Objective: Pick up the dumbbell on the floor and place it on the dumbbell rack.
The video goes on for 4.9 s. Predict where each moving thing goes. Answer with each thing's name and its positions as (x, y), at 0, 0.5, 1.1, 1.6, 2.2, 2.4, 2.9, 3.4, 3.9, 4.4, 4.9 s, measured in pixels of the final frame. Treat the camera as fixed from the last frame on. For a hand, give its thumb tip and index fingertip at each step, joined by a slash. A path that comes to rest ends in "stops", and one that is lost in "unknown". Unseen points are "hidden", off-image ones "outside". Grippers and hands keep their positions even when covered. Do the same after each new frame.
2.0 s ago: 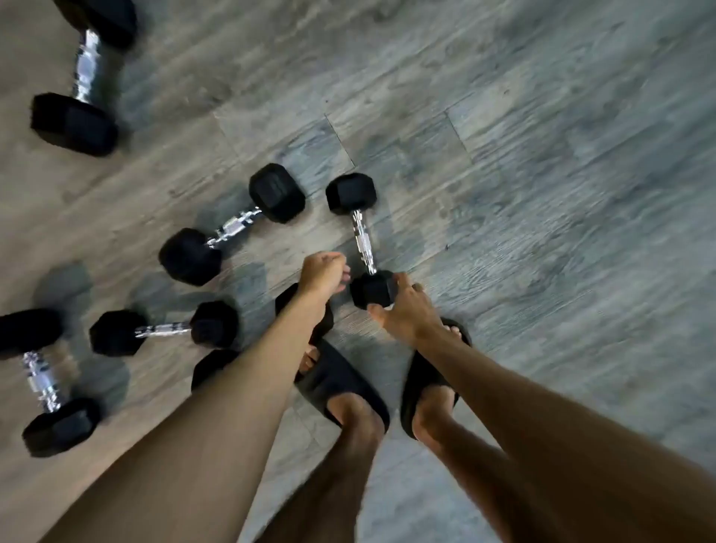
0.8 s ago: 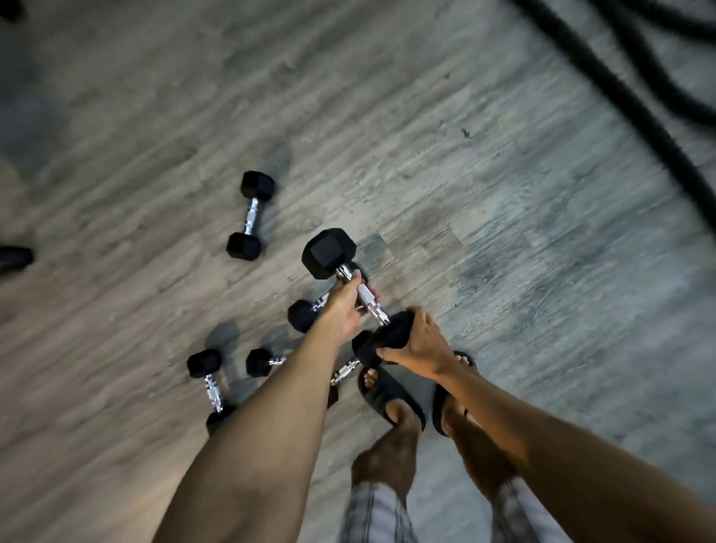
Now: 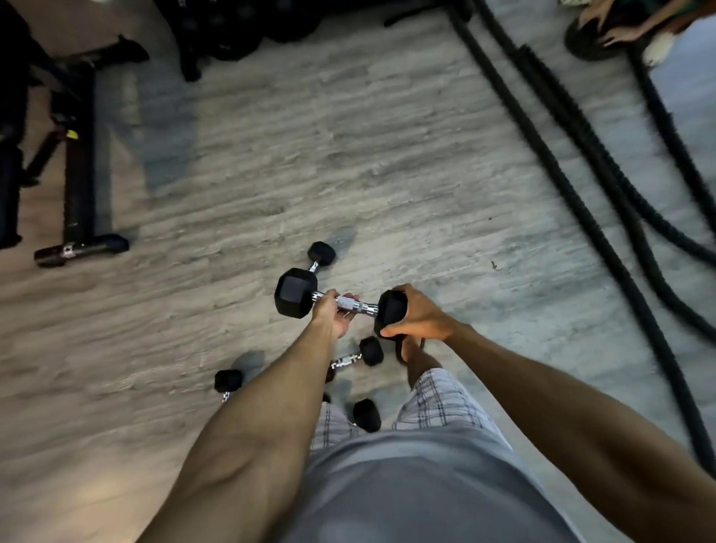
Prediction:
small black hex dumbbell: (345, 303) (339, 169) (275, 55) outside outside outside outside outside outside stops
left hand: (338, 296)/(342, 296) (329, 162)/(333, 159) (266, 50)/(267, 44) outside outside outside outside outside outside outside outside
right hand: (381, 335)/(394, 295) (378, 183)/(382, 158) (303, 56)/(311, 41) outside outside outside outside outside outside outside outside

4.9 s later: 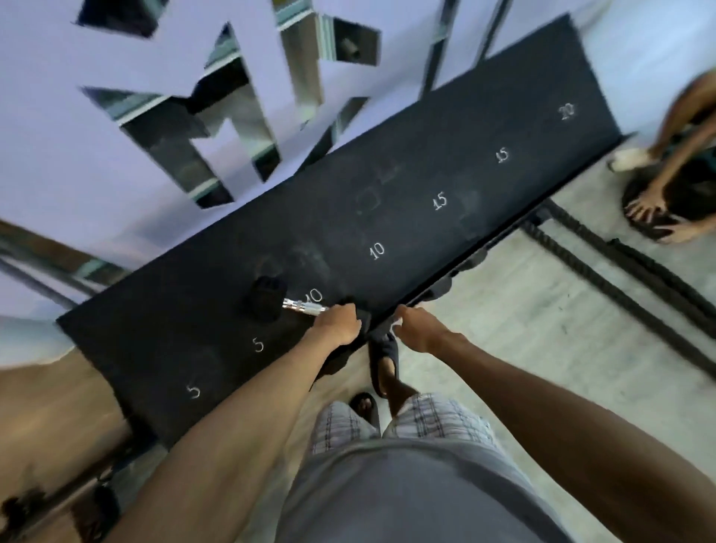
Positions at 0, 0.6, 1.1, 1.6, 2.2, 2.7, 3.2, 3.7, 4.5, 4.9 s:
left hand: (360, 319)/(351, 320) (526, 462)/(513, 454) outside outside outside outside outside outside outside outside
right hand: (400, 328)/(403, 321) (562, 542)/(563, 534) outside outside outside outside outside outside outside outside

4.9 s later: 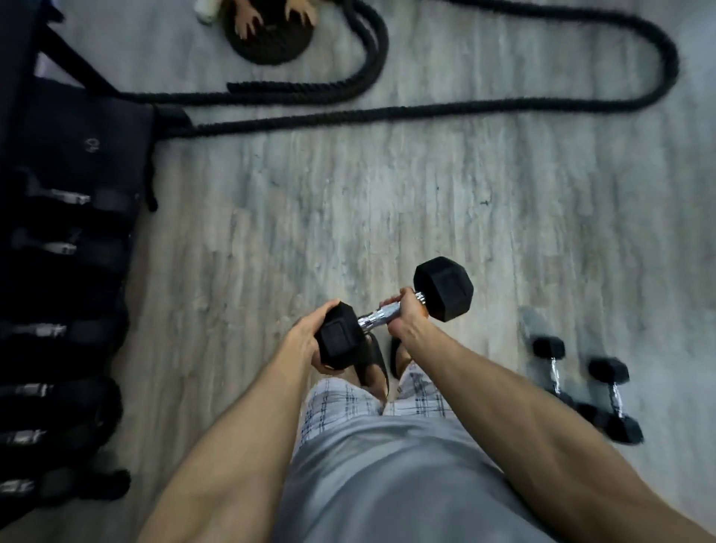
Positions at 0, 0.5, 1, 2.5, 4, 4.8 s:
large black hex dumbbell: (390, 311) (301, 240) (209, 197) outside outside outside
left hand: (352, 303)/(349, 331) (252, 251)/(266, 277) (169, 223)/(206, 246) outside outside outside
right hand: (398, 291)/(401, 297) (296, 222)/(298, 223) (206, 188)/(205, 183) outside outside outside

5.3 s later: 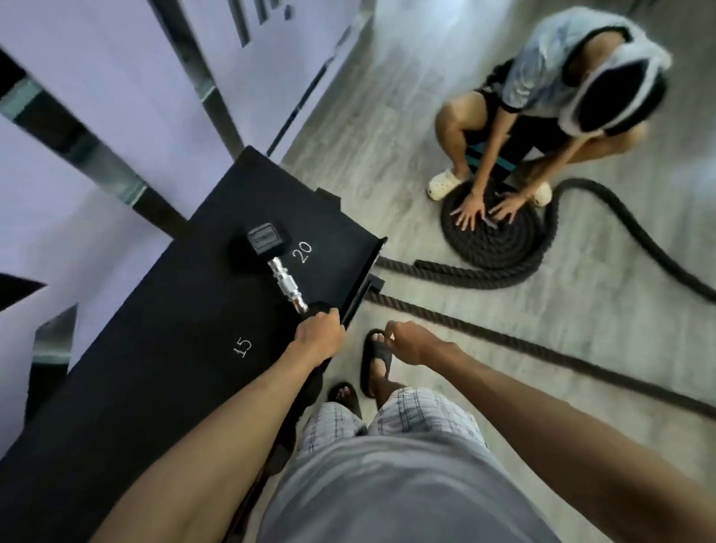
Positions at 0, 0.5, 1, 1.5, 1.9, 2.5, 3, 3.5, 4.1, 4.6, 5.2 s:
left hand: (344, 326)/(335, 325) (457, 437)/(446, 426) outside outside outside outside outside outside outside outside outside
right hand: (392, 342)/(395, 342) (511, 499)/(509, 496) outside outside outside outside outside outside outside outside outside

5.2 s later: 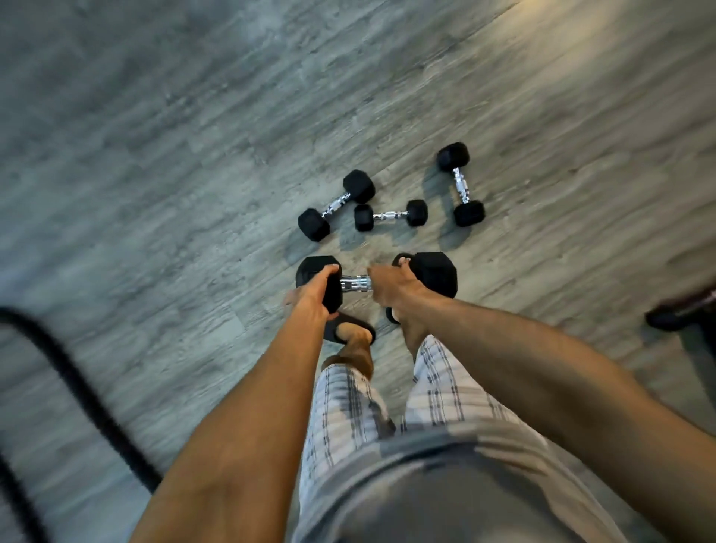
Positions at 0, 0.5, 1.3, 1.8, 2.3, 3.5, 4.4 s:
medium black hex dumbbell: (375, 282) (465, 324) (505, 476) outside outside outside outside
left hand: (347, 268)/(341, 286) (448, 300)/(435, 313) (538, 449)/(517, 383) outside unknown
right hand: (382, 290)/(375, 284) (464, 330)/(461, 316) (511, 510)/(515, 496) outside outside outside outside

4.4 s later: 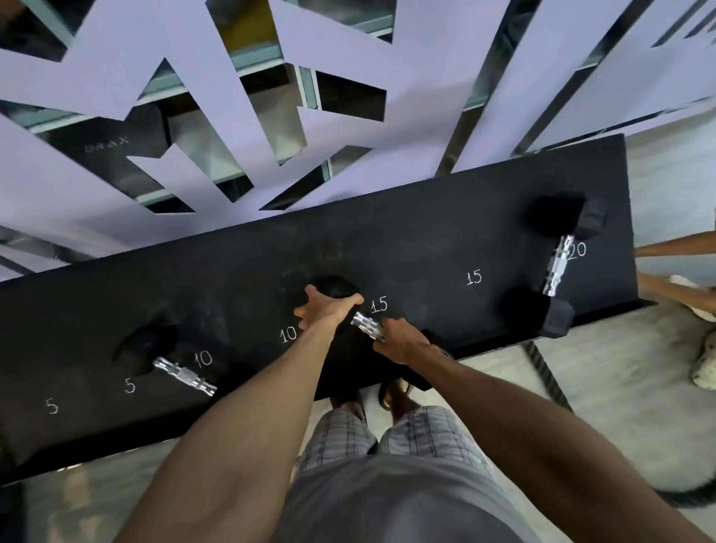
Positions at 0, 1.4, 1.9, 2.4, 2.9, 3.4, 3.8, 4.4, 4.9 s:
medium black hex dumbbell: (378, 333) (373, 319) (372, 319) (372, 319) hidden hidden hidden hidden hidden
left hand: (364, 299)/(317, 290) (345, 313)/(301, 288) (355, 376)/(348, 366) (399, 518)/(395, 508) outside outside outside outside outside
right hand: (377, 343)/(383, 332) (374, 328)/(380, 314) (405, 418)/(412, 413) outside outside outside outside outside outside

